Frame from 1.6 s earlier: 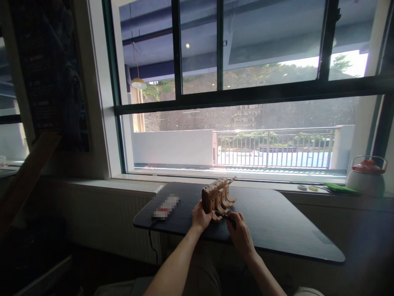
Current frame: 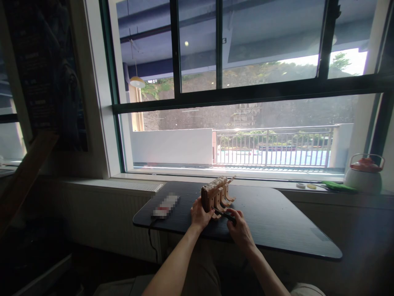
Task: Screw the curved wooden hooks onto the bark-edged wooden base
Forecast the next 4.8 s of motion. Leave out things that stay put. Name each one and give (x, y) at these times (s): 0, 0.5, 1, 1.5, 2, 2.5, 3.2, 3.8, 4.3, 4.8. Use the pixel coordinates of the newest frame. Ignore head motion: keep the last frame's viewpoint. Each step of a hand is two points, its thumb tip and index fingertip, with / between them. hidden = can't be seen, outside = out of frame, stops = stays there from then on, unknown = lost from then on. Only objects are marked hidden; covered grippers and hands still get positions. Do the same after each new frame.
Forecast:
left hand: (211, 210)/(204, 199) (209, 209)/(203, 197) (208, 208)/(203, 197) (209, 209)/(203, 197) (209, 209)/(204, 197) (208, 209)/(203, 197) (208, 209)/(203, 197) (208, 208)/(202, 196) (208, 209)/(207, 202) (214, 212)/(216, 210)

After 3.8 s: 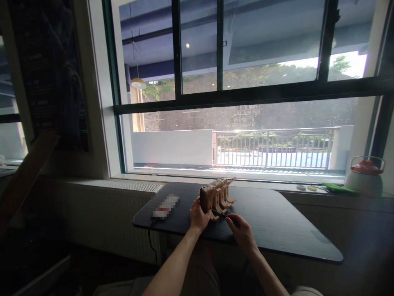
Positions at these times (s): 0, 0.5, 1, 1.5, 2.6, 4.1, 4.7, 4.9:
left hand: (208, 209)/(202, 197) (208, 210)/(207, 203) (214, 213)/(217, 211) (213, 212)/(216, 210) stops

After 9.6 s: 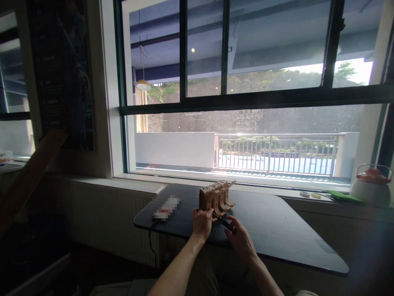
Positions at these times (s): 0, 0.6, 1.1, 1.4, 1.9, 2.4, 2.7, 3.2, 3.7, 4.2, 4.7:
left hand: (211, 213)/(215, 211) (211, 213)/(215, 210) (211, 213)/(215, 210) (211, 213)/(215, 210) (208, 213)/(211, 205) (206, 211)/(200, 201) (207, 212)/(204, 204) stops
right hand: (227, 229)/(226, 219) (227, 228)/(226, 223) (227, 227)/(224, 222) (227, 228)/(225, 220) (227, 226)/(224, 221) (227, 226)/(224, 222) (228, 226)/(226, 221) (229, 225)/(230, 219) (230, 223)/(231, 218) (233, 221)/(235, 218) (232, 221)/(234, 218)

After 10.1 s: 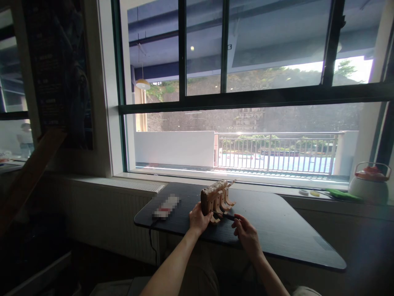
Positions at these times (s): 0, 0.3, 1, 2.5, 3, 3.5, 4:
right hand: (235, 219)/(234, 215) (234, 218)/(232, 218) (234, 218)/(230, 222) (232, 219)/(230, 222) (234, 221)/(233, 217) (233, 223)/(233, 221) (232, 223)/(233, 221)

